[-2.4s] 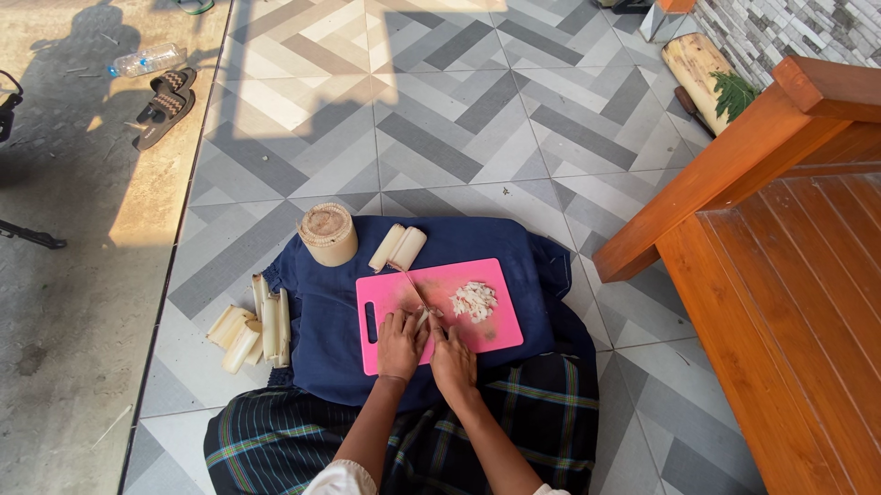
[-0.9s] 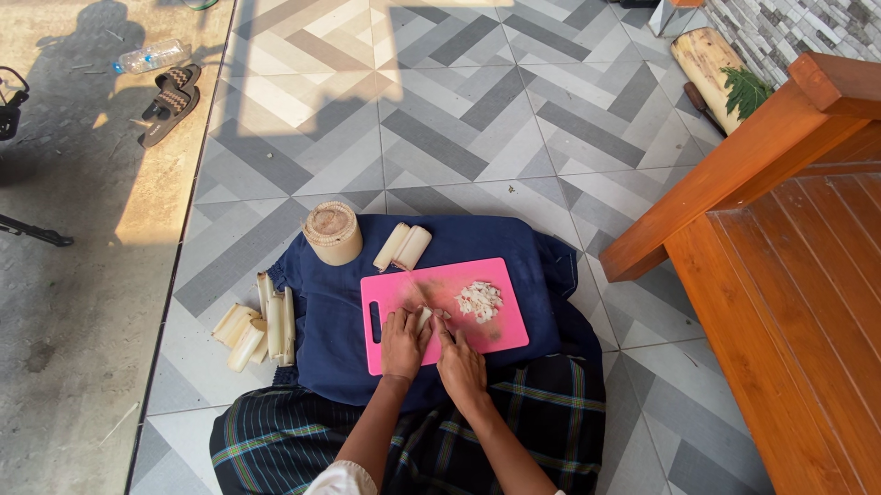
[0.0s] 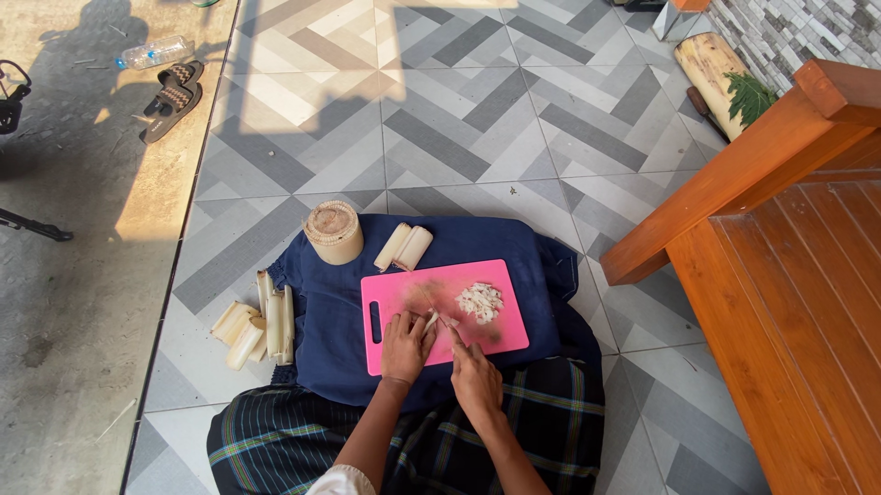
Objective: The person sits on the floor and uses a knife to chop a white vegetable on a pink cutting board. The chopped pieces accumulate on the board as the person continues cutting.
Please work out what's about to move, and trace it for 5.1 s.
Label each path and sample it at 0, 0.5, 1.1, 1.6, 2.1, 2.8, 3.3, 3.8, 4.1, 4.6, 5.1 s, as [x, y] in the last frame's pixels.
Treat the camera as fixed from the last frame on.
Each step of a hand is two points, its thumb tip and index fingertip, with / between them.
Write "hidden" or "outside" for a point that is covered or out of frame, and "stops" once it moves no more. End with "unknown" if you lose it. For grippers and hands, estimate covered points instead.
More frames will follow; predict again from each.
kitchen knife: [450, 326] [441, 319] [437, 309] [459, 314] [441, 322] [443, 321] [433, 315] [431, 308] [442, 307] [440, 316] [438, 322]
right hand: [457, 358]/[452, 325] [451, 365]/[447, 322] [443, 346]/[441, 314] [467, 344]/[463, 313] [453, 366]/[446, 323] [450, 359]/[448, 323] [444, 361]/[441, 321] [442, 349]/[440, 314] [447, 333]/[445, 308] [449, 350]/[447, 317] [449, 366]/[446, 326]

